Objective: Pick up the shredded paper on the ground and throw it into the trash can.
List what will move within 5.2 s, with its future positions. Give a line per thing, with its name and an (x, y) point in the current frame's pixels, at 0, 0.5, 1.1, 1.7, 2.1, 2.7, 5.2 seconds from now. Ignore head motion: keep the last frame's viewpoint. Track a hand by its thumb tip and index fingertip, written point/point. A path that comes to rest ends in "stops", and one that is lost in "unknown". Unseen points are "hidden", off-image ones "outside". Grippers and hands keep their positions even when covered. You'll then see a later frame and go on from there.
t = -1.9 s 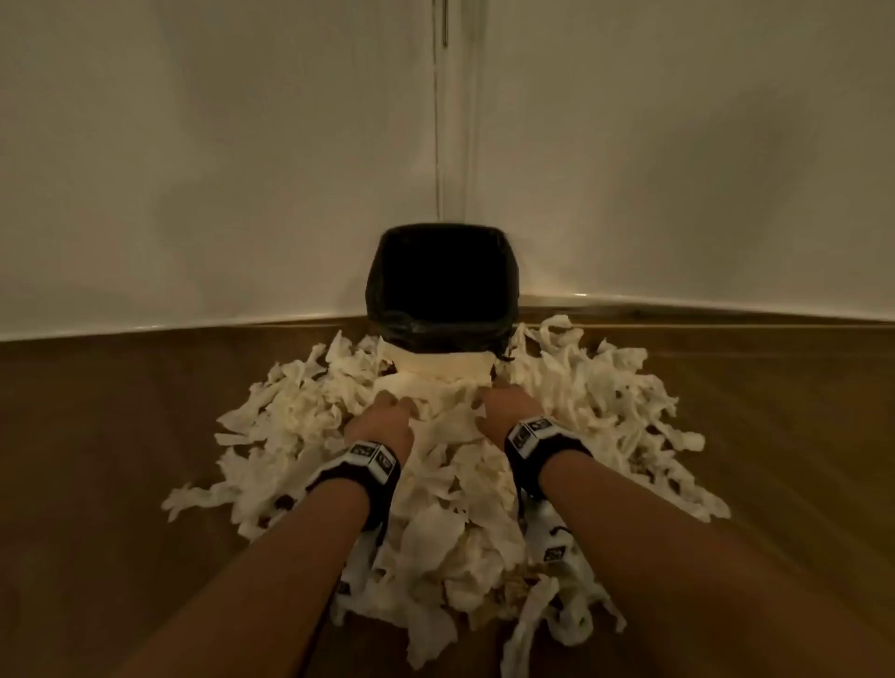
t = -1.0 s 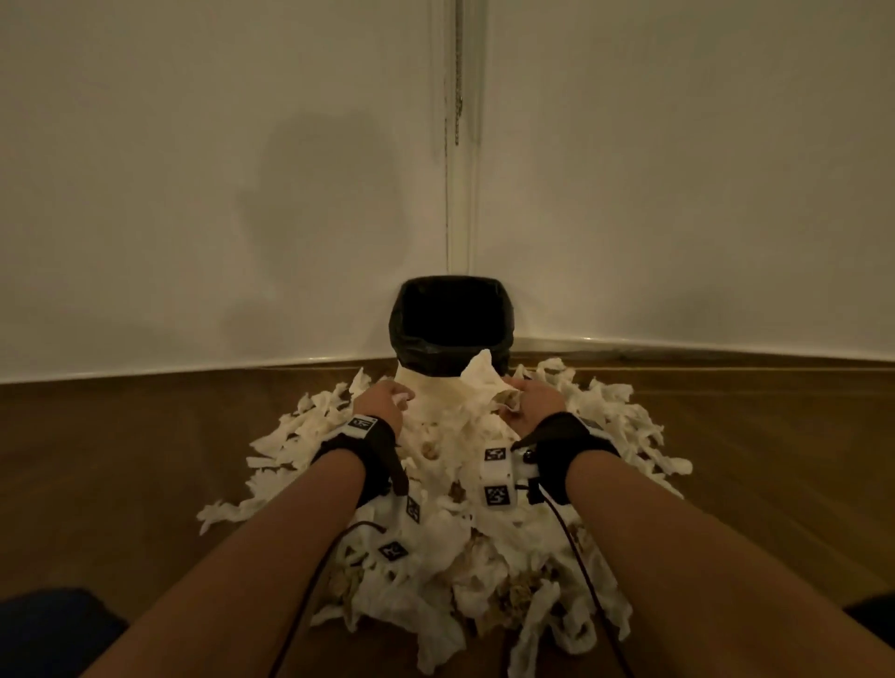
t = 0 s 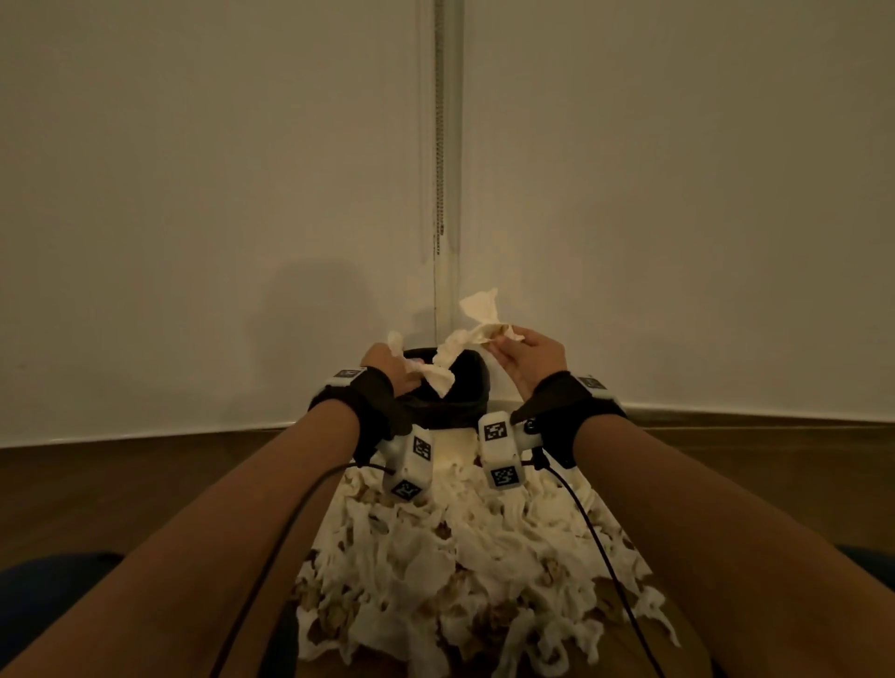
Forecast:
twisted white paper strip: (475, 326) (459, 342) (440, 387) hidden hidden hidden hidden
left hand: (406, 359)/(400, 360) (413, 358)/(410, 360) (427, 376)/(422, 356) (446, 490)/(448, 492) (475, 546)/(488, 526) (454, 499)/(455, 493) (419, 416)/(420, 420)
right hand: (496, 346)/(497, 335) (477, 345)/(474, 344) (460, 375)/(459, 365) (511, 488)/(513, 502) (547, 505)/(545, 517) (522, 565)/(516, 541) (513, 428)/(508, 419)

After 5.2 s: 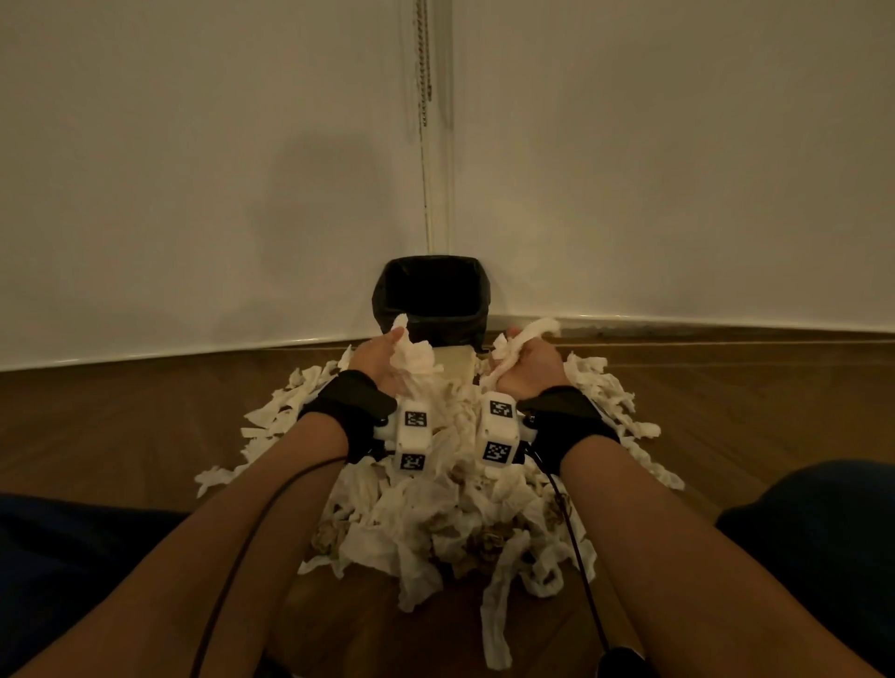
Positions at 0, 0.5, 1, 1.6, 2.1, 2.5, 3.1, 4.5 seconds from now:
clump of white shredded paper: (413, 355) (407, 295) (413, 280) hidden hidden hidden hidden hidden
curled white paper shreds: (517, 344) (501, 313) (455, 280) hidden hidden hidden hidden hidden
left hand: (403, 333)/(406, 337) (391, 309)/(382, 294) (404, 279)/(404, 279) (424, 325)/(437, 319) (449, 455)/(459, 462) (434, 466)/(439, 464) (433, 482)/(435, 477) (406, 194)/(404, 185)
right hand: (513, 346)/(508, 336) (500, 326)/(499, 314) (464, 286)/(455, 283) (488, 311)/(482, 322) (483, 438)/(473, 442) (501, 446)/(497, 450) (499, 463)/(491, 453) (503, 199)/(498, 198)

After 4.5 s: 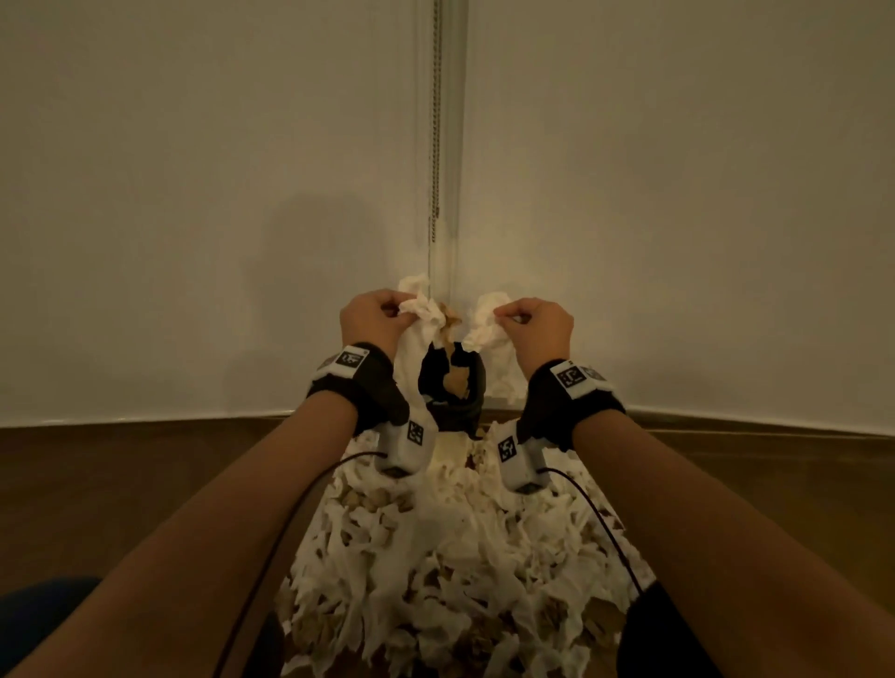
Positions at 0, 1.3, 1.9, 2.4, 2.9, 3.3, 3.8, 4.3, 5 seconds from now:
long white and brown paper strips: (427, 328) (407, 225) (411, 359) (430, 397) (430, 397) (430, 397) (430, 397) (430, 397) hidden
bunch of white paper strips: (491, 331) (472, 264) (453, 363) hidden hidden hidden hidden hidden hidden
white paper scrap: hidden hidden hidden hidden hidden hidden hidden (441, 517) (419, 419)
narrow white paper shred: hidden hidden hidden hidden hidden hidden hidden (544, 547) (516, 436)
left hand: (415, 308)/(414, 300) (395, 195)/(384, 187) (404, 343)/(400, 337) (418, 381)/(420, 375) (458, 568)/(455, 559) (435, 608)/(450, 585) (442, 574)/(448, 556) (428, 528)/(440, 505) (401, 421)/(395, 402)
right hand: (501, 316)/(497, 314) (482, 243)/(479, 239) (463, 350)/(460, 349) (485, 392)/(477, 388) (512, 541)/(506, 542) (489, 605)/(496, 572) (518, 584)/(510, 584) (553, 534)/(547, 536) (535, 402)/(513, 425)

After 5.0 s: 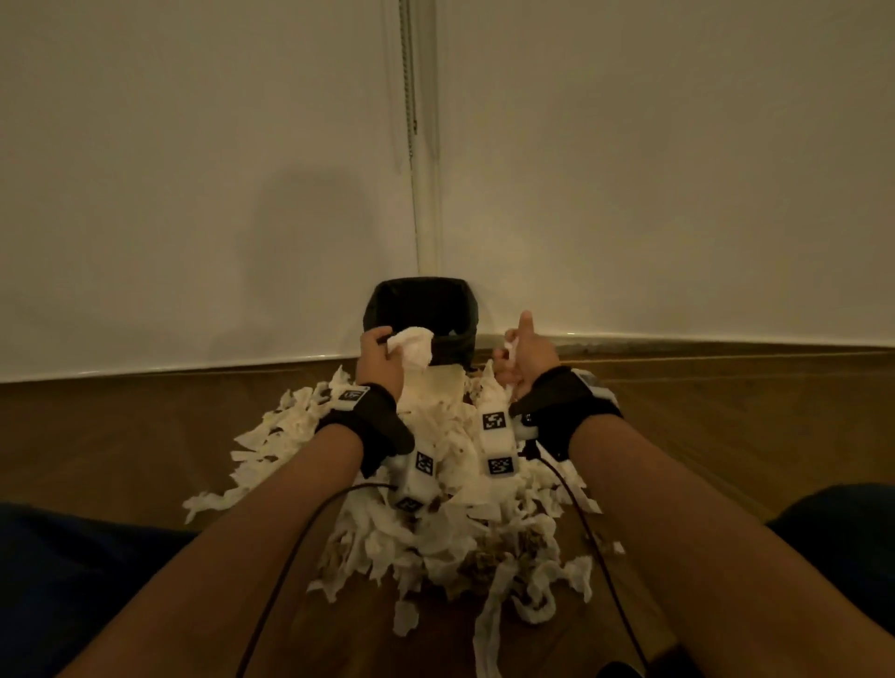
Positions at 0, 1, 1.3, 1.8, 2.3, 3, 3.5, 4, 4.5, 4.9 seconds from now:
white paper scrap: (411, 345) (414, 324) (430, 326) hidden hidden hidden hidden hidden hidden hidden
narrow white paper shred: (510, 351) (433, 315) hidden hidden hidden hidden hidden hidden hidden hidden
small white paper scrap: hidden hidden hidden hidden hidden (451, 469) (433, 430) (418, 379) (399, 316) (397, 304)
small white and brown paper wad: hidden hidden hidden hidden hidden (539, 496) (539, 459) (532, 401) (469, 288) (465, 300)
left hand: (392, 347)/(385, 330) (406, 324)/(409, 310) (416, 329)/(426, 322) (465, 477)/(475, 483) (452, 517)/(474, 499) (449, 470)/(457, 471) (441, 433)/(438, 433) (433, 368)/(445, 382) (393, 319)/(411, 318) (399, 300)/(395, 298)
right hand: (529, 316)/(507, 340) (463, 301)/(455, 293) (489, 317)/(477, 309) (540, 463)/(539, 473) (511, 534)/(534, 504) (537, 476)/(536, 486) (538, 435)/(529, 445) (539, 381)/(539, 390) (469, 294)/(472, 287) (466, 306)/(479, 300)

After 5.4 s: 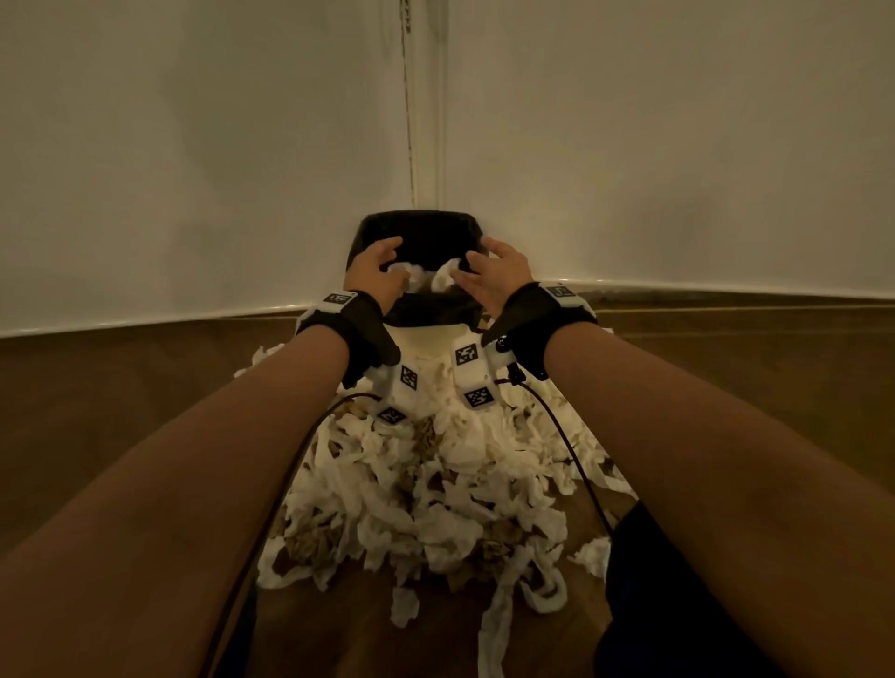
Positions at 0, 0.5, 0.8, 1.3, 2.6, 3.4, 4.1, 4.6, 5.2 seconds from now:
crumpled white paper piece: hidden hidden hidden hidden (426, 453) (445, 425) (410, 330) (373, 255) (388, 244)
white and brown paper clump: hidden hidden hidden hidden (515, 475) (536, 398) (492, 317) (486, 209) (439, 243)
left hand: (401, 265)/(398, 239) (459, 366)/(480, 368) (492, 460)/(497, 456) (475, 553)/(464, 522) (429, 463)/(435, 452) (422, 431)/(459, 425) (408, 330)/(411, 310) (365, 213)/(368, 211) (381, 242)/(388, 228)
right hand: (468, 259)/(477, 242) (543, 355)/(524, 355) (555, 450)/(546, 449) (491, 530)/(494, 515) (531, 475)/(527, 452) (572, 424)/(573, 391) (528, 307)/(534, 292) (483, 196)/(485, 192) (434, 240)/(445, 231)

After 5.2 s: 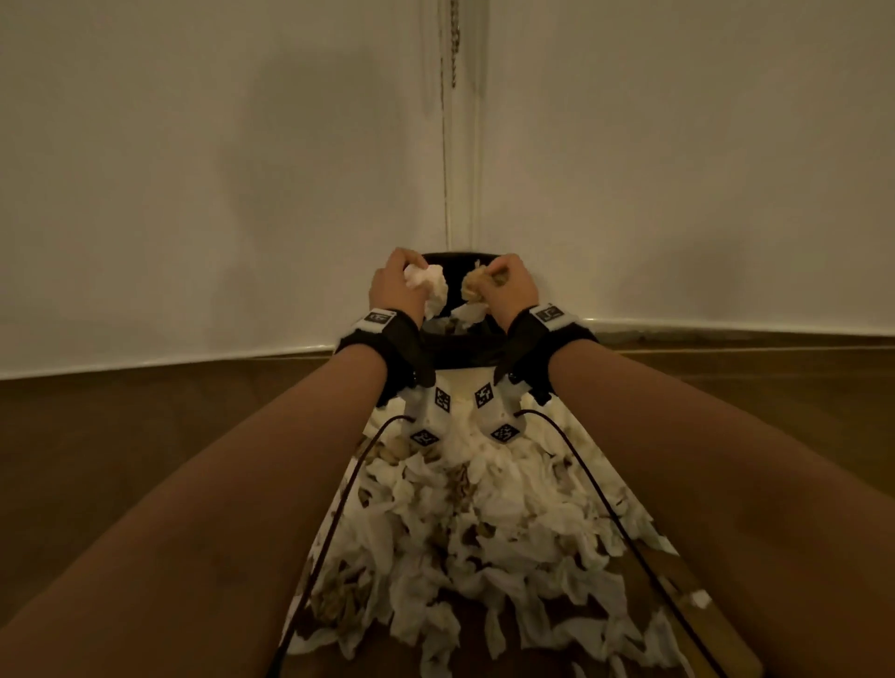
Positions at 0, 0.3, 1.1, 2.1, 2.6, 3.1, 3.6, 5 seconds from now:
crumpled white paper piece: (427, 285) (429, 296) (440, 308) stops
white and brown paper clump: (478, 284) (452, 322) hidden hidden hidden hidden hidden hidden
handful of white paper shreds: hidden hidden (440, 673) (462, 632) (459, 613) (457, 590) (475, 576) hidden
handful of curled white paper shreds: hidden hidden outside (658, 654) (579, 613) (560, 600) (580, 598) (607, 586)
left hand: (421, 284)/(428, 270) (432, 305)/(429, 315) (491, 427)/(501, 422) (493, 614)/(425, 603) (498, 618)/(453, 596) (500, 626)/(466, 600) (492, 565)/(469, 550) unknown
right hand: (473, 281)/(485, 273) (464, 330)/(454, 312) (612, 438)/(586, 427) (557, 634)/(624, 610) (529, 639)/(559, 593) (542, 626)/(540, 607) (562, 585)/(569, 562) (588, 518)/(579, 521)

